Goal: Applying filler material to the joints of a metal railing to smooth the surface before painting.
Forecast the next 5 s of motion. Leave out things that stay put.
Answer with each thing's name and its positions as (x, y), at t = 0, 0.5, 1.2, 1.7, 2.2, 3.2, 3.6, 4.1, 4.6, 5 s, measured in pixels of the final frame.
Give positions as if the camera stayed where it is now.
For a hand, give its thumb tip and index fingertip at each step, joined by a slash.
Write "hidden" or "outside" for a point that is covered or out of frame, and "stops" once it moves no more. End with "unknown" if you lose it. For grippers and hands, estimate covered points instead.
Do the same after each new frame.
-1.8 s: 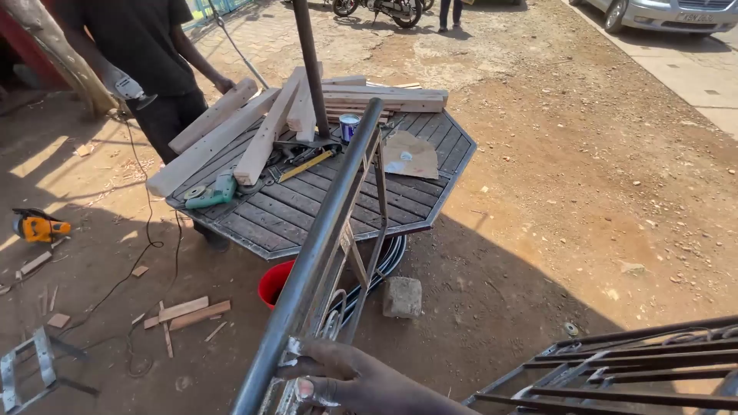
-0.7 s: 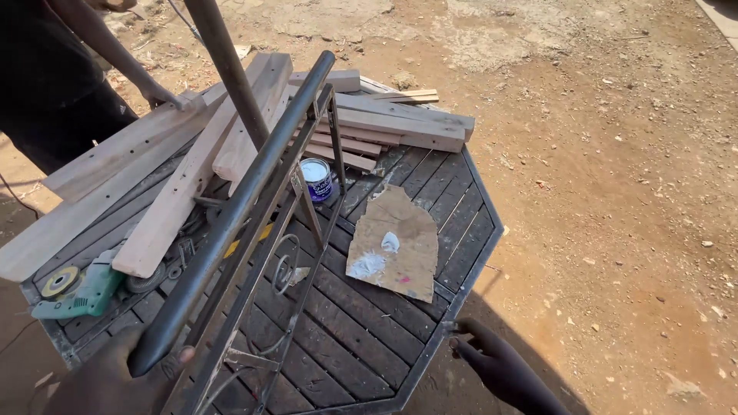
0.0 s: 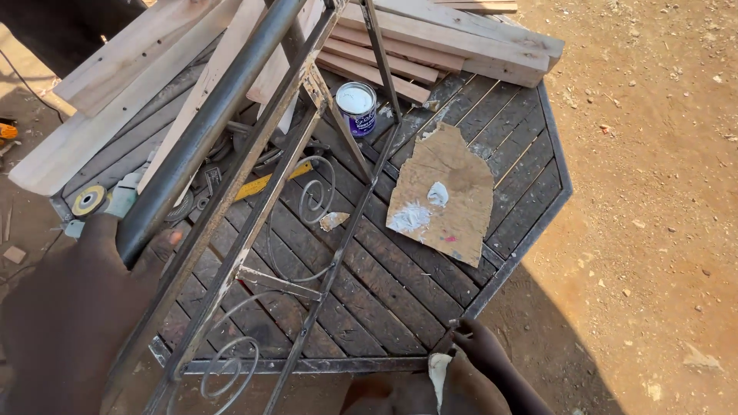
metal railing with scrollwork: (213, 231) (234, 247) (244, 254) (254, 239) (261, 221) (319, 177) (324, 180) (324, 181) (323, 185) (316, 182)
left hand: (172, 233)/(120, 257) (164, 276)/(160, 288) (190, 261)/(142, 290) (182, 273)/(140, 304) (191, 283)/(152, 306) (299, 201)/(269, 234) (304, 187)/(265, 213) (311, 191)/(271, 221) (303, 184)/(269, 200) (295, 180)/(259, 198)
right hand: (452, 334)/(450, 325) (437, 244)/(434, 219) (424, 246)/(411, 228) (469, 221)/(497, 204) (427, 183)/(438, 157) (369, 160)/(366, 131) (379, 160)/(385, 111) (367, 169)/(377, 112) (379, 167)/(388, 116) (380, 137)/(397, 97)

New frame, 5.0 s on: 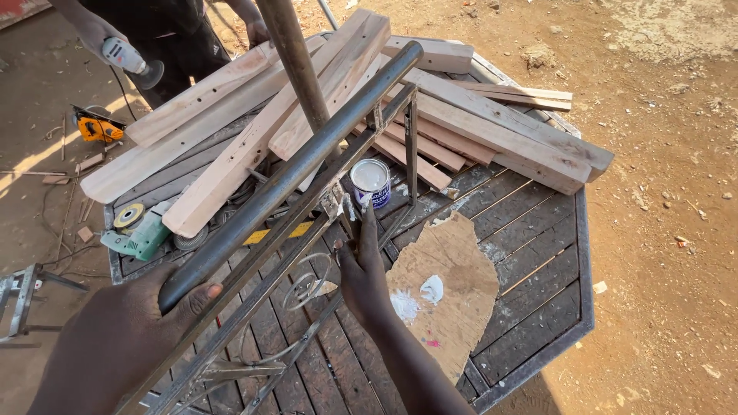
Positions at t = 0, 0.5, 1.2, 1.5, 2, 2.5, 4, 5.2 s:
left hand: (215, 284)/(191, 288) (220, 279)/(189, 275) (216, 278)/(189, 275) (214, 277)/(188, 287) (216, 277)/(186, 276) (211, 270)/(182, 267) (217, 285)/(181, 278) (215, 279)/(176, 292)
right hand: (340, 242)/(372, 203) (309, 241)/(342, 205) (309, 237)/(335, 192) (312, 235)/(328, 196) (312, 236)/(335, 198) (305, 237)/(329, 199) (344, 245)/(342, 190) (302, 239)/(335, 196)

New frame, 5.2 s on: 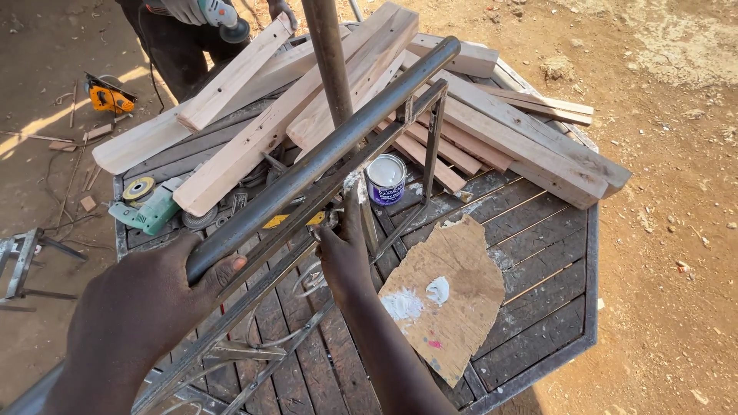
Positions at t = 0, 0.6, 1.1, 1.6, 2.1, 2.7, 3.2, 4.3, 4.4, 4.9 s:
metal railing with scrollwork: (265, 254) (273, 255) (279, 261) (268, 260) (290, 256) (335, 290) (326, 249) (325, 225) (325, 223) (319, 223)
cardboard piece with filler: (445, 293) (445, 293) (445, 293) (445, 293) (445, 293) (470, 341) (477, 324) stops
left hand: (238, 260)/(195, 269) (234, 265)/(195, 271) (237, 276)/(197, 292) (238, 274)/(188, 297) (225, 289)/(209, 286) (229, 333)/(234, 299) (219, 265)/(223, 245) unknown
right hand: (321, 228)/(357, 188) (437, 311)/(461, 319) (423, 326)/(418, 306) (413, 328)/(405, 307) (432, 339)/(435, 337) (465, 331)/(463, 326) (499, 335)/(496, 304) (485, 262)/(468, 241) (484, 259)/(467, 241) (475, 280)/(463, 265)

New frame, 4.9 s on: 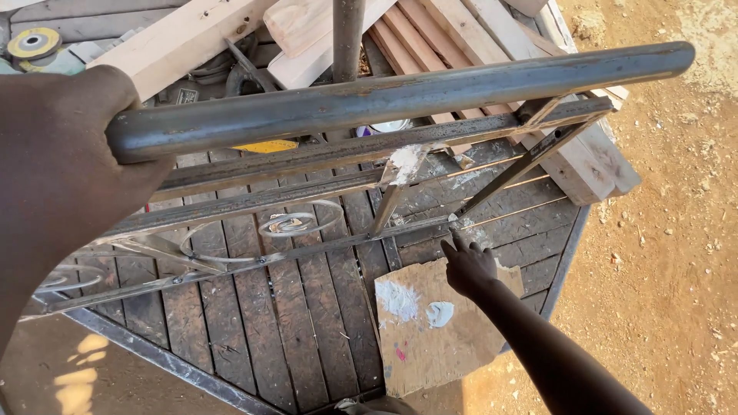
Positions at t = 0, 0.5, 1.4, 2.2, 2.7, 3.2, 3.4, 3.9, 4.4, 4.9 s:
metal railing with scrollwork: (288, 184) (292, 176) (297, 187) (332, 172) (330, 191) (325, 182) (328, 189) (335, 198) (338, 188) (343, 187)
left hand: (154, 139)/(120, 148) (153, 134)/(117, 139) (141, 186)/(117, 192) (247, 146)/(200, 142) (255, 154)/(190, 157) (246, 154)/(191, 144) (262, 154)/(193, 158) (269, 184)/(200, 163) (256, 185)/(192, 151) (256, 185)/(197, 155)
right hand: (451, 261)/(442, 241) (438, 248)/(451, 237) (397, 290)/(404, 272) (579, 207)/(591, 203) (547, 181)/(557, 175) (531, 213)/(524, 215) (535, 207)/(531, 196) (523, 179)/(575, 140) (522, 184)/(559, 159) (499, 184)/(579, 139)

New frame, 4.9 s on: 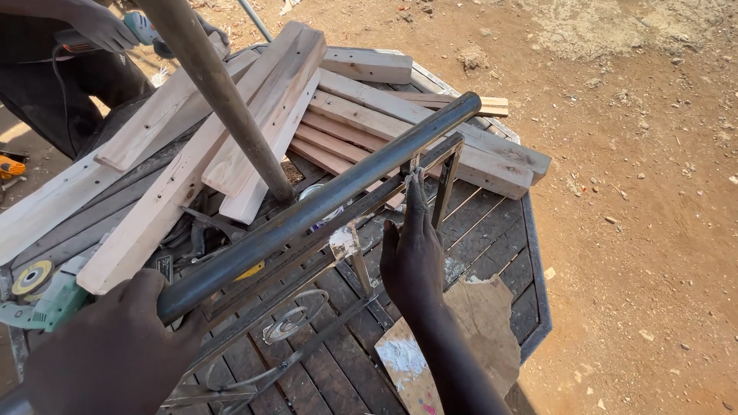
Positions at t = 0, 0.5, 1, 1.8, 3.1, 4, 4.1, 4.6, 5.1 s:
right hand: (389, 228)/(414, 178) (397, 241)/(414, 195) (439, 191)/(468, 160) (428, 190)/(454, 160) (438, 203)/(463, 154) (382, 210)/(412, 158) (384, 214)/(413, 159) (375, 209)/(408, 151) (397, 211)/(421, 168)

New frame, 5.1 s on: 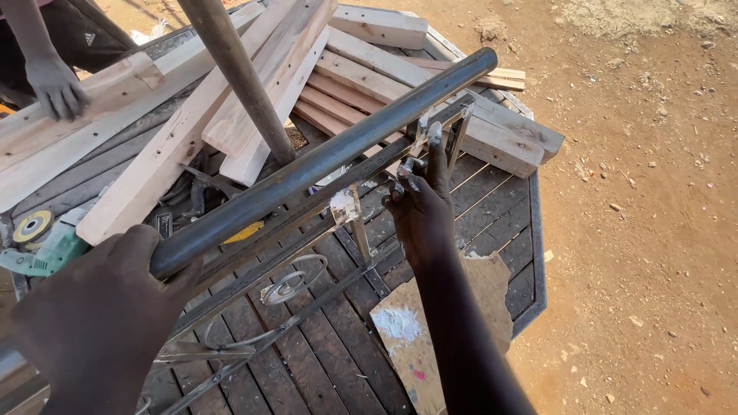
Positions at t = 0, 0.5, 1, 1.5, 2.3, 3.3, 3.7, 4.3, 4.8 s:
metal railing with scrollwork: (271, 236) (271, 242) (271, 239) (263, 257) (265, 256) (269, 255) (269, 256) (273, 256) (241, 278)
left hand: (206, 263)/(144, 272) (210, 268)/(147, 273) (216, 268)/(158, 265) (223, 281)/(168, 272) (224, 275)/(161, 275) (226, 273)/(162, 268) (227, 278)/(163, 277) (223, 273)/(159, 280) (222, 272)/(165, 269)
right hand: (402, 176)/(430, 132) (391, 172)/(420, 118) (402, 179)/(439, 125) (401, 164)/(411, 127) (390, 183)/(434, 142) (394, 159)/(448, 93) (397, 182)/(435, 122) (409, 183)/(452, 123) (399, 196)/(417, 147)

